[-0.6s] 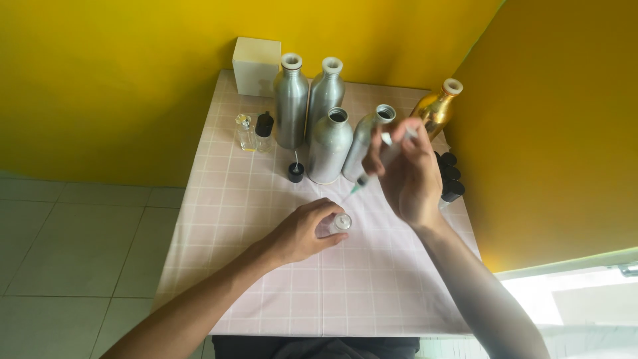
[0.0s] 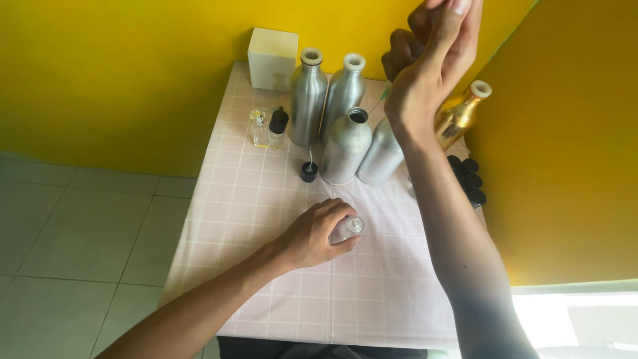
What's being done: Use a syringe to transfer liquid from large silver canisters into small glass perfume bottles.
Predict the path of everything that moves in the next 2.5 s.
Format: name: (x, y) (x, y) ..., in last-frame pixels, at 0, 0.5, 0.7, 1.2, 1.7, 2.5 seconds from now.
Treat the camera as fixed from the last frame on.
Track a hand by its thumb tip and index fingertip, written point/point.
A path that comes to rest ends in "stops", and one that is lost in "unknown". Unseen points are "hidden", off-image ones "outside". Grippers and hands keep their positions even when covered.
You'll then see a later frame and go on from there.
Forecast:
clear plastic syringe: (399, 78) (368, 93) (367, 98) (371, 87) (373, 95) (369, 90)
right hand: (465, 6)/(430, 17) (381, 75)/(361, 78) (378, 86)/(363, 83) (386, 65)/(360, 71) (389, 75)/(364, 85) (378, 68)/(359, 75)

